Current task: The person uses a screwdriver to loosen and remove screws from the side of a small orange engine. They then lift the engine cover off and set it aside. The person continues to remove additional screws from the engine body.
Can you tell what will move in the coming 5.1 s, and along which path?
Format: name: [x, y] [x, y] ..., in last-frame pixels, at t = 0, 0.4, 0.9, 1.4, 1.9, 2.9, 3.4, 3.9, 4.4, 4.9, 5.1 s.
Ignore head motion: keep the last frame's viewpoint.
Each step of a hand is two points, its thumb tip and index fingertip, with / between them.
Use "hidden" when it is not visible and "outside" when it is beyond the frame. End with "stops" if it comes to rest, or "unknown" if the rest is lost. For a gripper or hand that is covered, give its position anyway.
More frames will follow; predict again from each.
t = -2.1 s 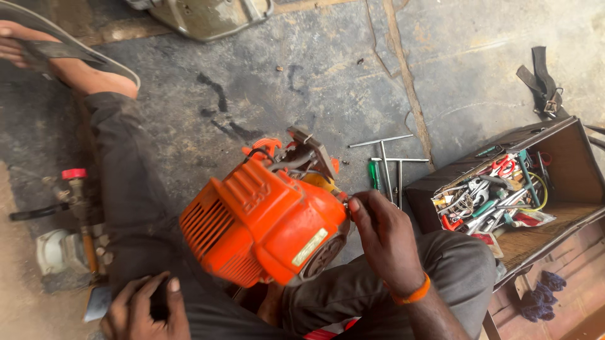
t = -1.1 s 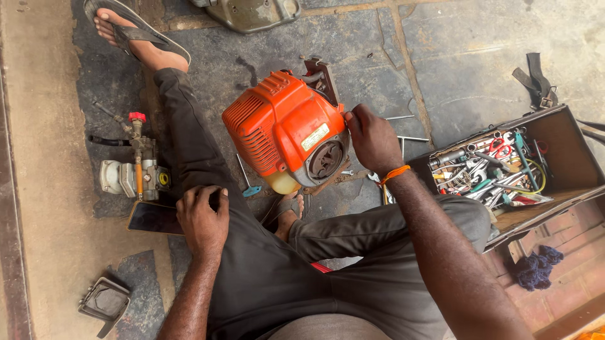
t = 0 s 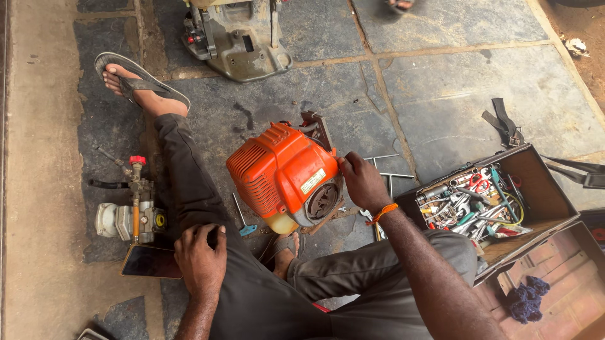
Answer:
L-shaped metal hex key: hidden hidden [357, 186] [345, 167] [344, 167] [344, 168] [345, 165] [342, 163] [353, 169] [347, 176] [348, 176]
left hand: [227, 221]/[215, 219] [222, 224]/[212, 219] [291, 166]/[279, 151] [320, 150]/[300, 134] [323, 145]/[304, 133] [325, 146]/[304, 133] [328, 145]/[307, 133] [323, 142]/[308, 135] stops
right hand: [340, 158]/[342, 164] [369, 162]/[356, 163] [358, 192]/[357, 186] [350, 175]/[349, 166] [352, 174]/[347, 165] [345, 182]/[354, 161] [345, 202]/[345, 173] [345, 150]/[354, 138] [364, 162]/[361, 162] [340, 202]/[350, 202] [342, 204]/[351, 196]

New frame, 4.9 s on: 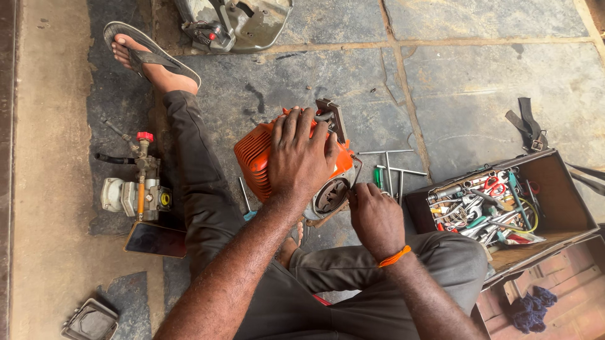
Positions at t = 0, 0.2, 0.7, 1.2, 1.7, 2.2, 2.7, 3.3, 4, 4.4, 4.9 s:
L-shaped metal hex key: [358, 169] [359, 169] [356, 161] [361, 158] [366, 166] [360, 165] [359, 162] [358, 162] [353, 154] [367, 158] [361, 163]
right hand: [349, 196]/[358, 196] [350, 197]/[360, 190] [345, 192]/[354, 165] [379, 131]/[377, 125] [371, 174]/[379, 177] [328, 188]/[335, 181] [351, 194]/[352, 174] [354, 191]/[348, 175] [347, 157]/[353, 151] [374, 142]/[378, 129] [359, 161]/[370, 154]

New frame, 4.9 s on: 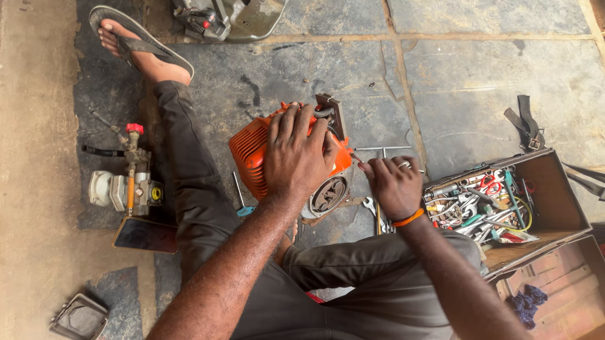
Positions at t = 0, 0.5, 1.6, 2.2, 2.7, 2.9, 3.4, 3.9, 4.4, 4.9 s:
L-shaped metal hex key: [358, 160] [358, 161] [357, 152] [359, 153] [354, 157] [354, 156] [360, 154] [370, 152] [367, 145] [357, 154]
right hand: [356, 158]/[368, 151] [355, 167]/[355, 162] [373, 169]/[362, 156] [384, 167]/[362, 147] [355, 166]/[358, 158] [358, 169]/[361, 160] [368, 169]/[363, 156] [373, 170]/[361, 156] [379, 167]/[364, 151] [380, 169]/[364, 152]

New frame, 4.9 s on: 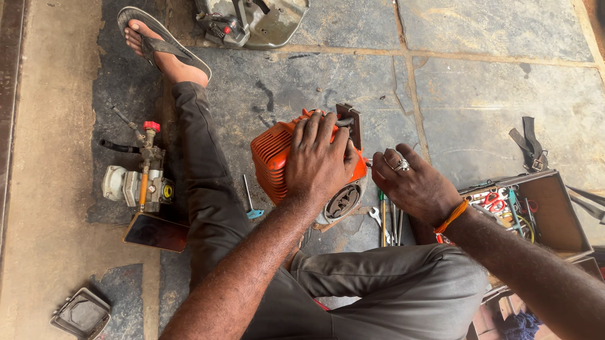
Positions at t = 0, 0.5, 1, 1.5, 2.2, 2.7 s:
left hand: [348, 143]/[338, 133] [349, 141]/[339, 131] [348, 141]/[338, 131] [343, 144]/[335, 136] [211, 201]/[192, 190] [193, 235]/[163, 213]
right hand: [391, 181]/[376, 163] [396, 176]/[367, 156] [398, 166]/[365, 158] [377, 173]/[386, 160] unknown

